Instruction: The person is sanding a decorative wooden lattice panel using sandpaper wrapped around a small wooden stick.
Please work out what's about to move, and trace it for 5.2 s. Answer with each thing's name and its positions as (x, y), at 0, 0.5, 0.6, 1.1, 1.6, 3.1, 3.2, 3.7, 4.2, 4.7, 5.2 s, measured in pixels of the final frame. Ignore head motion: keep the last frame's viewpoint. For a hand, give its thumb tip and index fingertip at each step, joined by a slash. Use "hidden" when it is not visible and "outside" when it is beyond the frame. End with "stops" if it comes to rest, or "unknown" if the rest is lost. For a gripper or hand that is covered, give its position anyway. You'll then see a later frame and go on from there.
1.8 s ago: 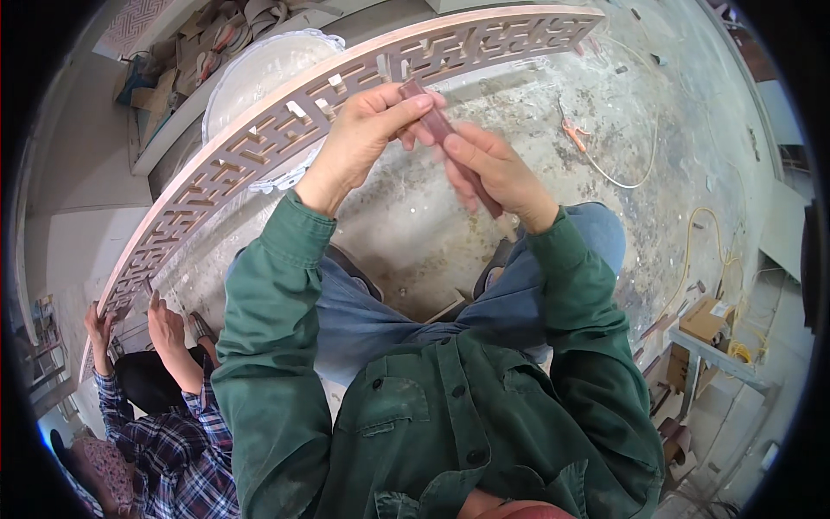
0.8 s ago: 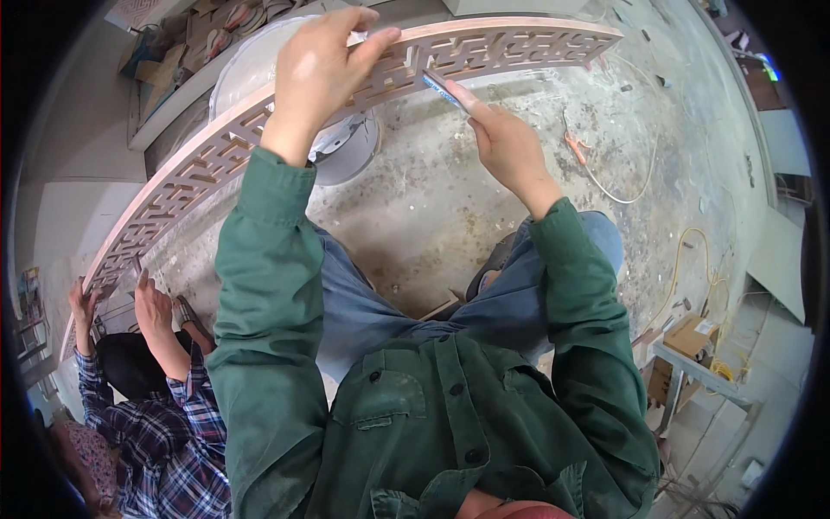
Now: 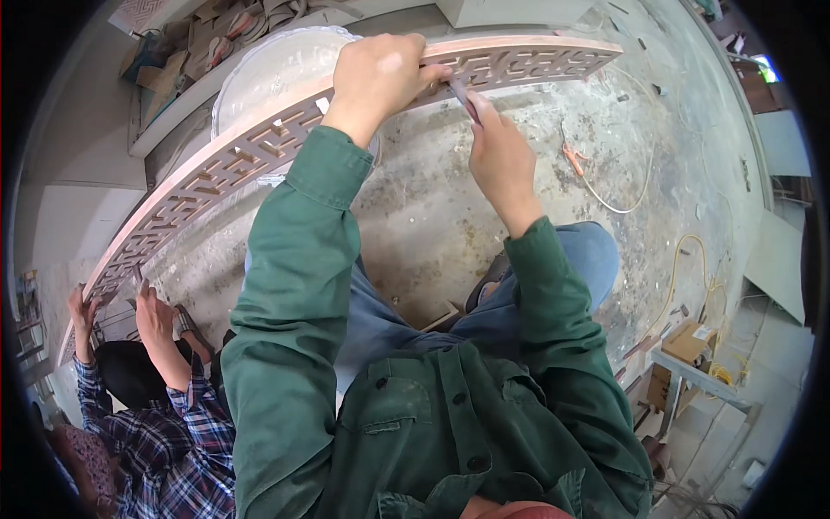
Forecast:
sandpaper-wrapped wooden stick: (475, 114) (468, 102) (466, 105) (469, 120) (469, 102) (482, 157) (455, 156) (485, 105) (470, 116) (455, 112) (459, 123)
left hand: (447, 73)/(410, 63) (453, 68)/(407, 60) (447, 68)/(401, 63) (450, 69)/(406, 62) (450, 65)/(405, 62) (455, 64)/(413, 59) (450, 62)/(413, 56) (447, 64)/(409, 57) (447, 64)/(408, 57) (422, 74)/(399, 61) (419, 75)/(401, 62)
right hand: (480, 127)/(475, 91) (476, 118)/(465, 82) (475, 127)/(464, 89) (477, 140)/(461, 100) (467, 122)/(460, 86) (482, 168)/(469, 150) (477, 171)/(462, 151) (498, 128)/(473, 95) (475, 134)/(462, 99) (459, 125)/(455, 94) (465, 135)/(459, 106)

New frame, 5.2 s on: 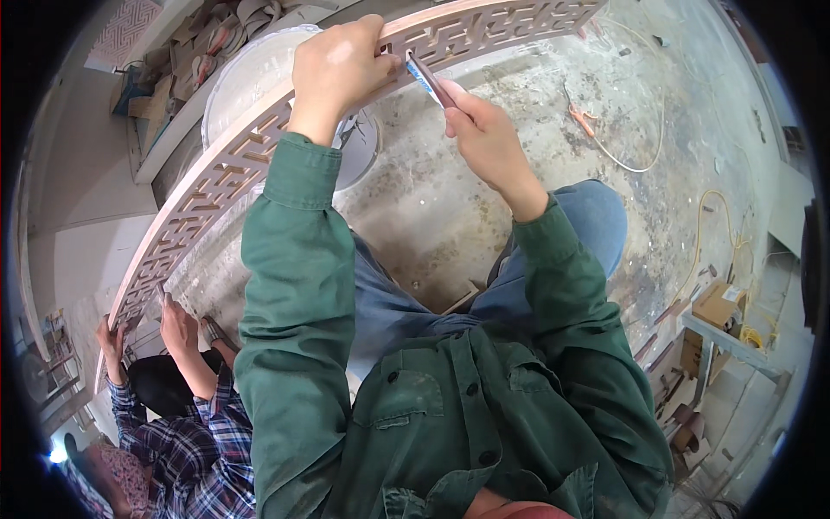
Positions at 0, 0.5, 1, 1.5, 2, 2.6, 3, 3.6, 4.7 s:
sandpaper-wrapped wooden stick: (444, 100) (417, 120) (430, 79) (432, 105) (424, 79) (414, 85) (418, 94) (409, 82) (409, 89)
left hand: (391, 58)/(370, 49) (388, 59)/(369, 49) (392, 58)/(375, 48) (389, 59)/(370, 48) (395, 60)/(370, 47) (392, 66)/(359, 55) (387, 70)/(357, 58) (390, 68)/(359, 56) (384, 74)/(356, 56)
right hand: (451, 111)/(441, 82) (414, 126)/(418, 92) (425, 83)/(418, 70) (435, 119)/(441, 116) (433, 106)/(438, 103) (421, 108)/(425, 101) (427, 118)/(429, 112) (417, 105)/(421, 97) (421, 113)/(420, 105)

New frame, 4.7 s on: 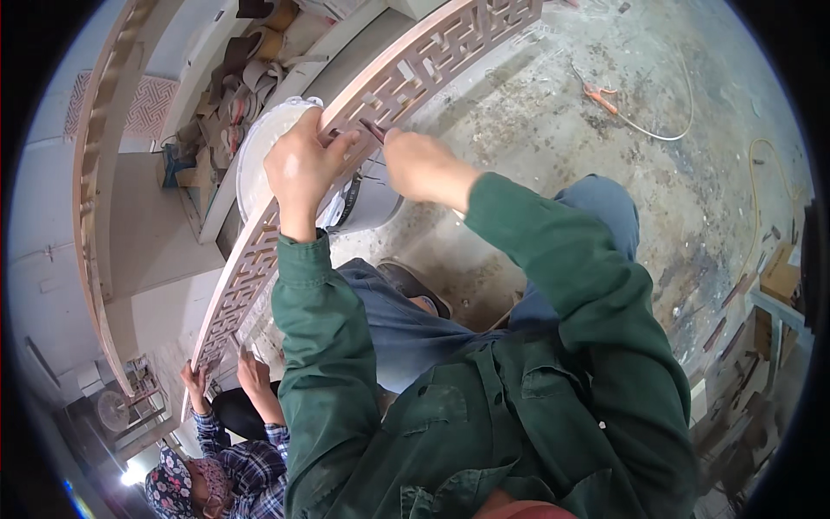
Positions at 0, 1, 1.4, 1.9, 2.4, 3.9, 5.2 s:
sandpaper-wrapped wooden stick: (386, 140) (389, 143) (396, 142) (409, 142) (404, 128) (444, 152) (446, 95)
left hand: (356, 137)/(326, 129) (355, 135)/(326, 129) (359, 133)/(329, 134) (357, 129)/(331, 124) (359, 124)/(334, 120) stops
right hand: (403, 161)/(403, 151) (395, 162)/(400, 152) (411, 170)/(417, 162) (420, 165)/(428, 156) (414, 143)/(422, 137) (441, 140)/(436, 158) (431, 98)/(449, 99)

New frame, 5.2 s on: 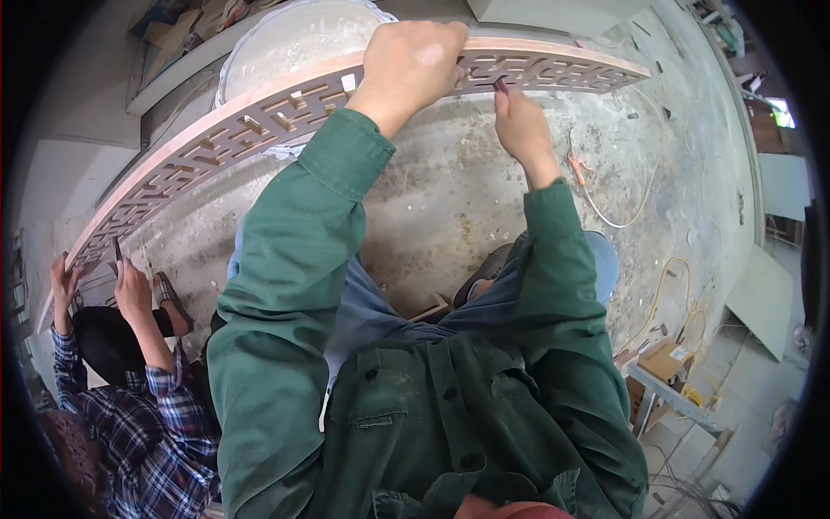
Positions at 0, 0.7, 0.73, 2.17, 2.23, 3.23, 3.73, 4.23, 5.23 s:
sandpaper-wrapped wooden stick: (507, 99) (522, 130) (521, 126) (526, 120) (526, 115) (508, 110) (497, 128) (514, 111) (517, 109)
right hand: (498, 93)/(503, 102) (509, 103)/(498, 116) (507, 103)/(497, 116) (534, 135)/(517, 104) (538, 129)/(520, 98) (509, 136)/(501, 95) (504, 143)/(508, 105) (515, 132)/(505, 94) (521, 123)/(520, 118)

